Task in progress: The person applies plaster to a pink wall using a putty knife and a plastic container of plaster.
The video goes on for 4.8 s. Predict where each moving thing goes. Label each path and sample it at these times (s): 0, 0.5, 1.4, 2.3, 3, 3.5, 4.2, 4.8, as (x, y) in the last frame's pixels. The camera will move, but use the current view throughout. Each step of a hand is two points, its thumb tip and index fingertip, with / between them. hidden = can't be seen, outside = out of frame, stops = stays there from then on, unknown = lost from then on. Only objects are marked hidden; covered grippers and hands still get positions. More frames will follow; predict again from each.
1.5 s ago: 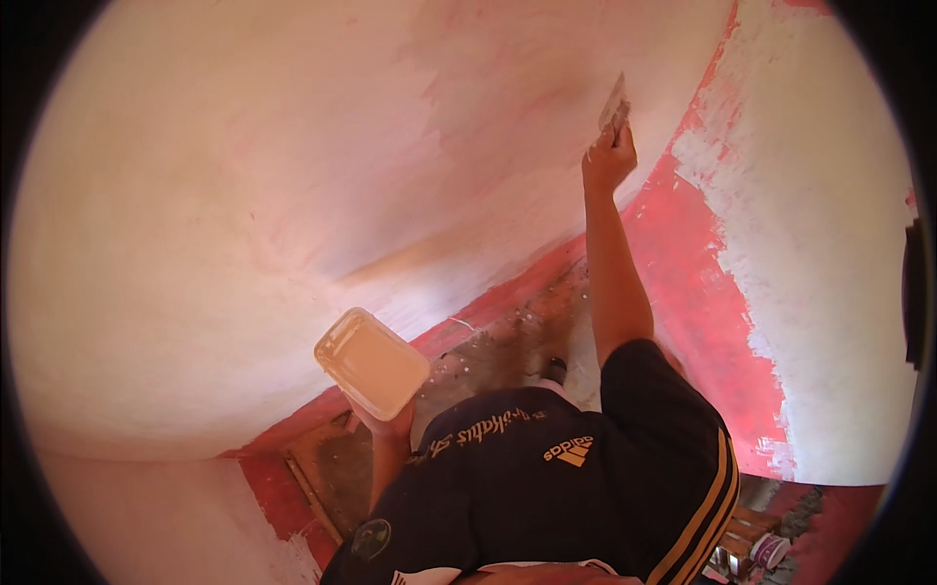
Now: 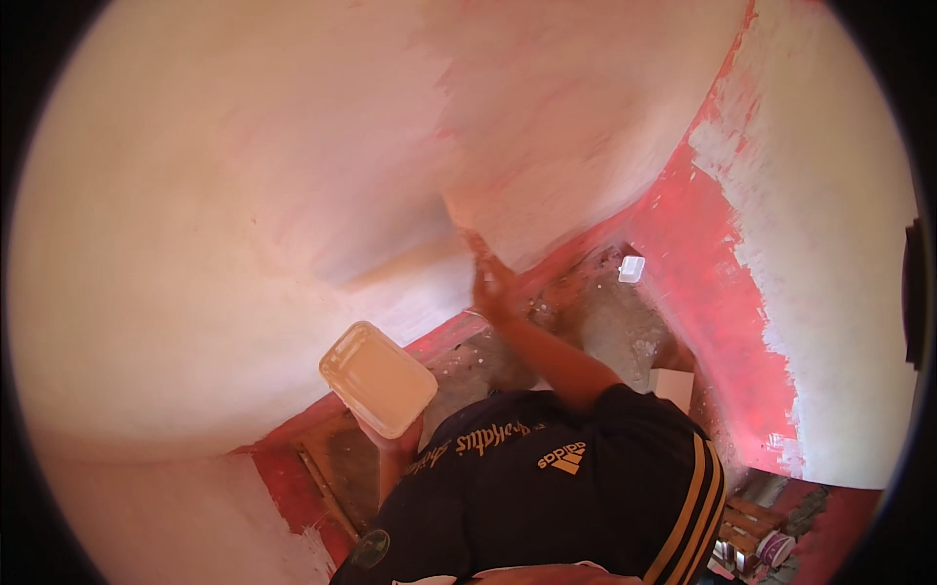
rectangular plastic plaster container: (378, 379) (375, 366) (357, 383) (350, 378) (359, 383) (358, 377) (358, 394) (361, 393)
wide putty knife with dark red grip: (463, 224) (467, 203) (653, 83) (360, 112) (513, 79) (337, 161) (394, 202) (391, 240)
left hand: (349, 396)/(370, 367) (349, 381)/(373, 353) (330, 403)/(352, 374) (328, 395)/(351, 366) (355, 398)/(360, 372) (388, 392)/(369, 369) (335, 418)/(354, 386) (336, 414)/(353, 385)
right hand: (477, 251)/(477, 227) (478, 234)/(477, 210) (643, 98)/(657, 76) (400, 172)/(355, 130) (536, 126)/(519, 70) (407, 196)/(387, 181) (442, 242)/(422, 216) (438, 272)/(429, 252)

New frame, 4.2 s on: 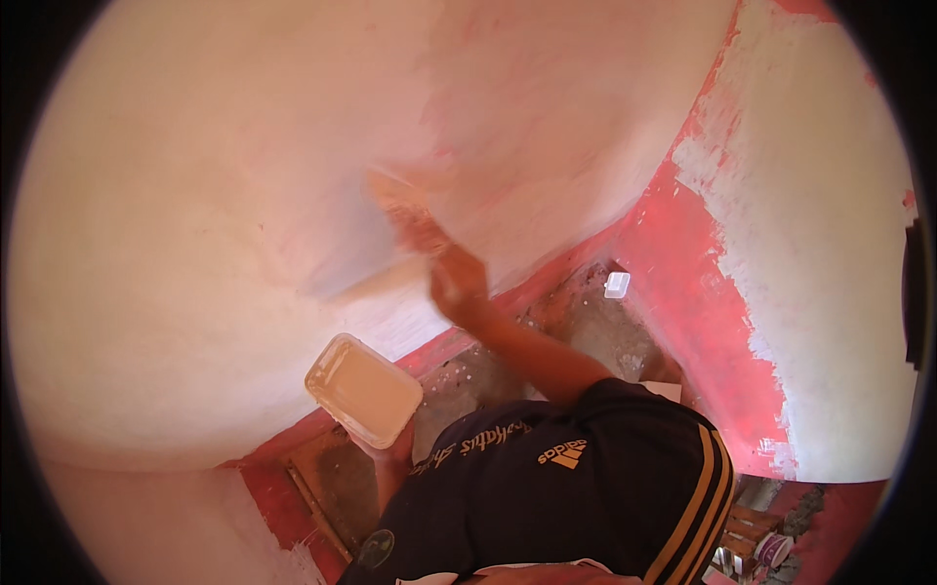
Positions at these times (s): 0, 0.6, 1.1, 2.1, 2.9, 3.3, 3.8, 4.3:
rectangular plastic plaster container: (363, 390) (365, 391) (378, 385) (508, 302) (448, 370) (350, 398) (366, 379) (350, 389)
wide putty knife with dark red grip: (404, 208) (398, 244) (551, 151) (566, 247) (448, 365) (339, 405) (481, 187) (489, 183)
left hand: (341, 414)/(359, 383) (340, 412)/(358, 383) (354, 401)/(372, 371) (477, 318)/(497, 286) (404, 385)/(442, 342) (310, 410)/(346, 375) (321, 384)/(358, 357) (317, 394)/(346, 366)
right hand: (446, 244)/(429, 220) (441, 274)/(433, 255) (548, 183)/(555, 166) (586, 240)/(573, 228) (453, 367)/(448, 353) (339, 395)/(336, 388) (487, 198)/(487, 179) (483, 190)/(490, 159)

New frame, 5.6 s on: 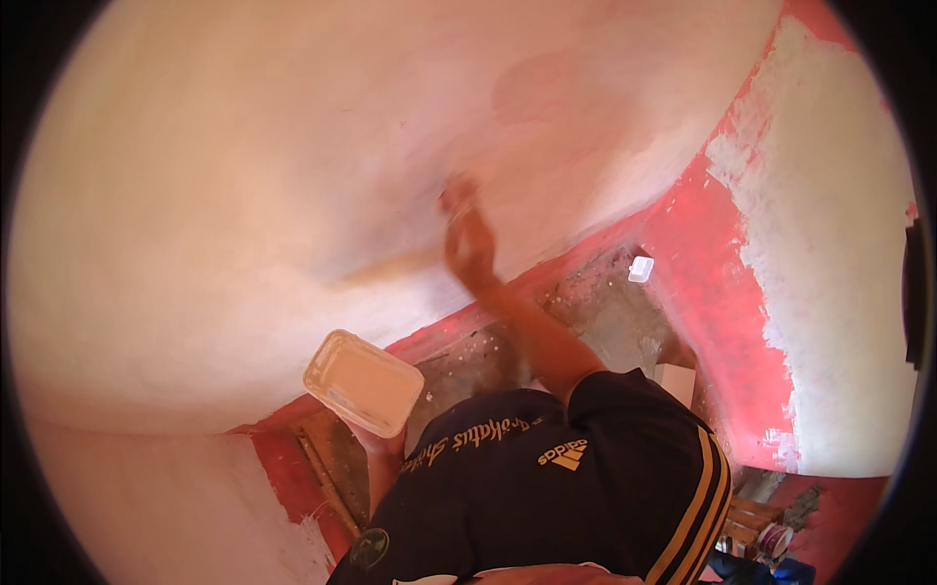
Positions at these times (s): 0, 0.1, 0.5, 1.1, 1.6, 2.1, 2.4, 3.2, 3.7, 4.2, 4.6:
rectangular plastic plaster container: (363, 383) (352, 390) (368, 377) (388, 374) (496, 313) (635, 236) (669, 233) (674, 243) (688, 228) (669, 278) (556, 347)
wide putty knife with dark red grip: (460, 190) (422, 229) (469, 181) (446, 265) (614, 223) (657, 221) (688, 220) (686, 237) (712, 176) (794, 64) (618, 4)
left hand: (335, 399)/(356, 367) (327, 407)/(346, 377) (337, 392)/(358, 363) (362, 383)/(387, 352) (456, 320)/(489, 290) (610, 235)/(630, 214) (644, 236)/(658, 214) (652, 247)/(667, 220) (670, 228)/(679, 211) (649, 270)/(662, 252) (517, 352)/(553, 321)
right hand: (469, 210)/(469, 183) (455, 247)/(450, 221) (473, 212)/(472, 187) (471, 285)/(466, 265) (635, 240)/(633, 213) (674, 223)/(663, 191) (698, 222)/(685, 196) (694, 232)/(678, 208) (726, 178)/(712, 164) (803, 78)/(798, 81) (635, 56)/(640, 32)

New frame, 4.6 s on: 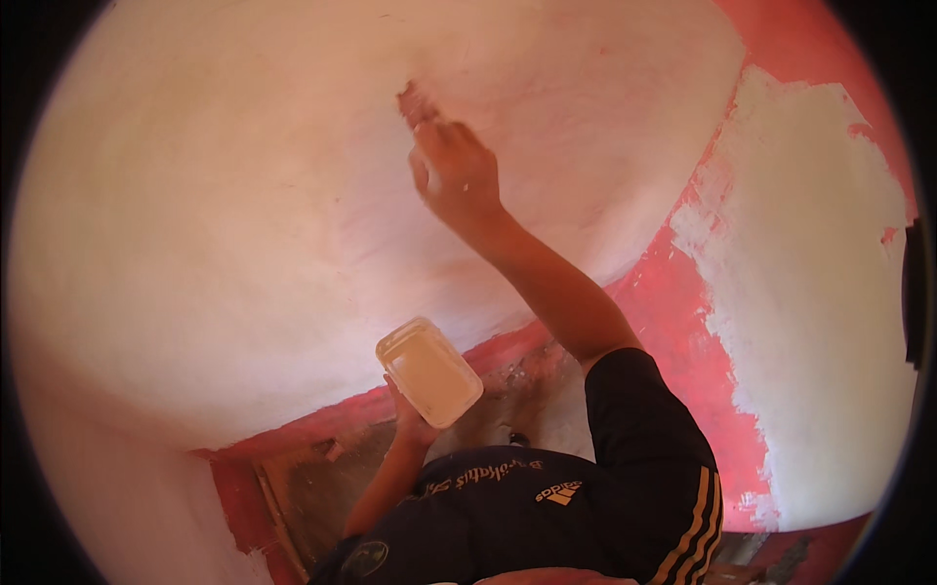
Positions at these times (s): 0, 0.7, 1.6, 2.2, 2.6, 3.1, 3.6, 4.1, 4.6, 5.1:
rectangular plastic plaster container: (429, 371) (401, 385) (453, 337) (364, 389) (365, 383) (437, 342) (520, 308) (576, 291) (540, 288) (484, 304)
wide putty knife with dark red grip: (419, 99) (590, 60) (458, 107) (367, 177) (635, 96) (669, 74) (592, 98) (602, 77) (593, 30) (653, 73)
left hand: (393, 369)/(430, 350) (379, 393)/(398, 367) (423, 344)/(444, 319) (332, 396)/(359, 368) (332, 391)/(359, 364) (418, 344)/(430, 325) (506, 314)/(507, 295) (569, 293)/(563, 277) (529, 288)/(530, 272) (460, 303)/(478, 290)
right hand: (438, 133)/(433, 115) (575, 79)/(577, 79) (484, 141)/(485, 125) (401, 184)/(403, 192) (628, 101)/(630, 109) (653, 81)/(650, 82) (597, 101)/(597, 101) (612, 93)/(616, 92) (605, 65)/(607, 63) (648, 80)/(647, 84)

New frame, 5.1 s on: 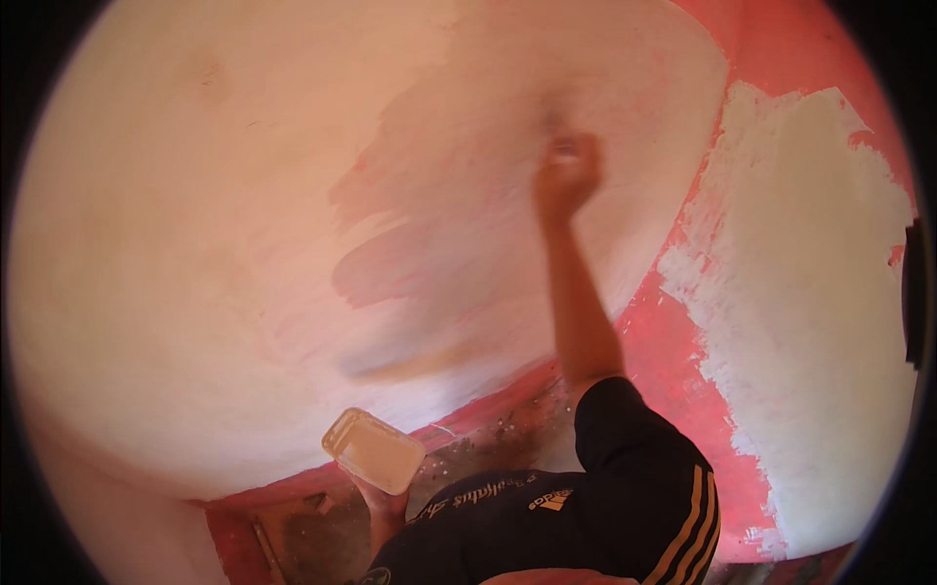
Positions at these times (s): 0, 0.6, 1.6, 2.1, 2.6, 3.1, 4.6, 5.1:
rectangular plastic plaster container: (373, 450) (366, 435) (487, 366) (584, 332) (606, 323) (561, 352) (385, 451) (369, 464)
wide putty knife with dark red grip: (556, 124) (576, 156) (542, 237) (590, 236) (647, 229) (643, 217) (555, 250) (546, 278)
left hand: (345, 454)/(368, 434) (355, 436)/(366, 425) (475, 373)/(479, 358) (573, 335)/(573, 323) (598, 327)/(594, 316) (547, 358)/(547, 343) (358, 457)/(376, 437) (344, 469)/(360, 448)
right hand: (548, 138)/(547, 146) (554, 184)/(557, 189) (563, 259)/(567, 258) (602, 248)/(611, 247) (638, 231)/(643, 233) (631, 232)/(634, 234) (545, 276)/(547, 276) (538, 302)/(538, 305)

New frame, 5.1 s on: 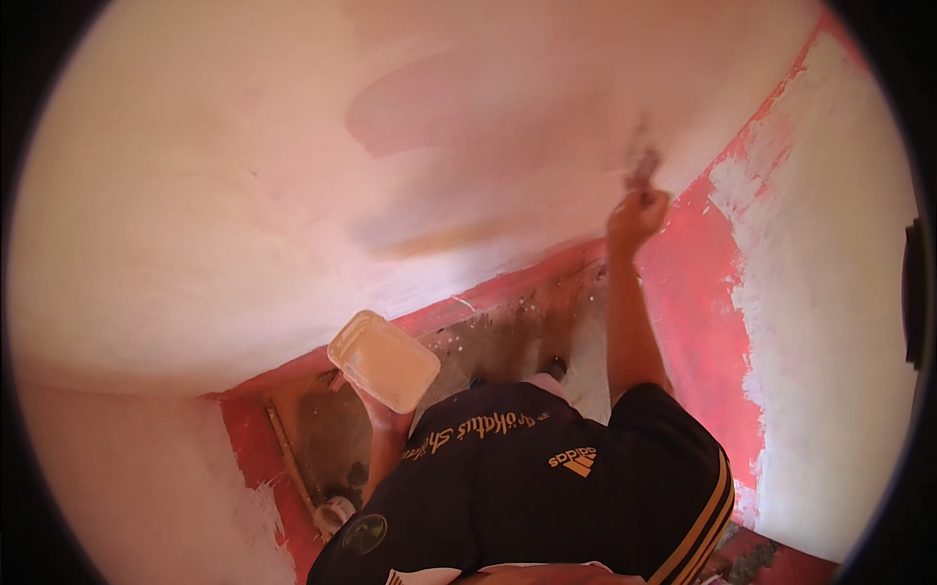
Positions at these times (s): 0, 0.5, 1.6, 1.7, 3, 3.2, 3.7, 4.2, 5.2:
rectangular plastic plaster container: (384, 361) (376, 372) (355, 390) (359, 394) (519, 348) (616, 311) (706, 295) (708, 278) (451, 350)
wide putty knife with dark red grip: (641, 154) (510, 188) hidden hidden (609, 295) (672, 292) (726, 276) (727, 264) (481, 316)
left hand: (352, 367)/(373, 339) (335, 377)/(367, 346) (341, 392)/(351, 369) (340, 394)/(350, 372) (459, 374)/(503, 311) (574, 340)/(600, 279) (689, 315)/(692, 269) (693, 291)/(697, 254) (405, 355)/(445, 325)
right hand: (627, 181)/(625, 185) (537, 216)/(537, 212) unknown

